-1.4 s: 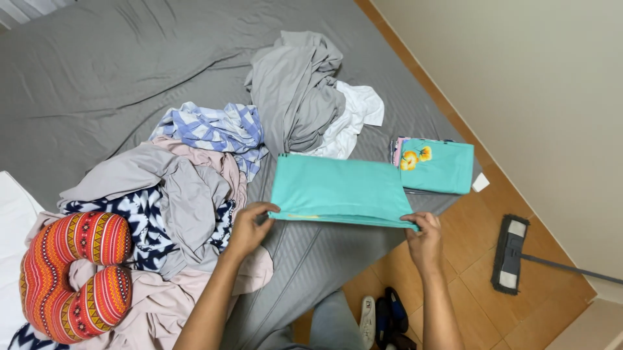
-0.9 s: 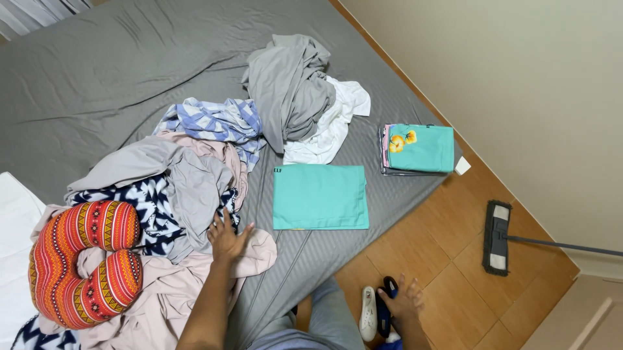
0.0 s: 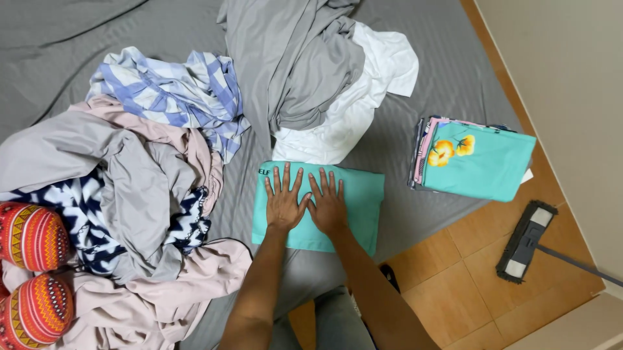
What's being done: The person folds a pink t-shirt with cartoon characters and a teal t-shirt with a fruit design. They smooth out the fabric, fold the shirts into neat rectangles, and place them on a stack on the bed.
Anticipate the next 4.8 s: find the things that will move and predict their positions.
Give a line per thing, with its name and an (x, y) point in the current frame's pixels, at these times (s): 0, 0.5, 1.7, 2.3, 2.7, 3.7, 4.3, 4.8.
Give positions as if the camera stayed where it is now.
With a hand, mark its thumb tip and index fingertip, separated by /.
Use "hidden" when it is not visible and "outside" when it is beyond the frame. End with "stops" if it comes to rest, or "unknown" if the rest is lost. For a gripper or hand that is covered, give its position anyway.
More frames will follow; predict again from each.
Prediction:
teal floral-print cloth: (318, 208) (318, 208) (337, 232) (336, 257) (361, 235) (360, 222) (350, 220) (352, 213)
left hand: (309, 193)/(300, 169) (278, 192)/(253, 173) (276, 232)/(263, 218) (274, 281)/(270, 270) (319, 226)/(317, 209) (334, 194)/(326, 184) (346, 210)/(342, 182) (333, 196)/(318, 177)
right hand: (307, 197)/(312, 174) (363, 188)/(381, 172) (323, 268)/(326, 266) (353, 304)/(372, 290) (379, 274)/(379, 266) (390, 220)/(398, 219) (352, 216)/(368, 203) (381, 226)/(392, 225)

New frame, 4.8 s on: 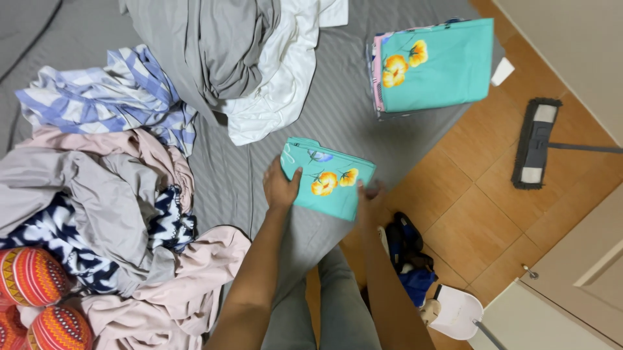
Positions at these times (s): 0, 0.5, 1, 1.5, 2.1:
teal floral-print cloth: (326, 180) (356, 237) (462, 210) (481, 58) (464, 61)
left hand: (299, 170)/(279, 155) (306, 224)/(308, 218) (409, 182)/(406, 183) (449, 60)/(418, 45) (462, 83)/(438, 40)
right hand: (360, 184)/(373, 181) (399, 249)/(402, 247) (533, 216)/(530, 206) (511, 72)/(541, 49) (468, 60)/(485, 30)

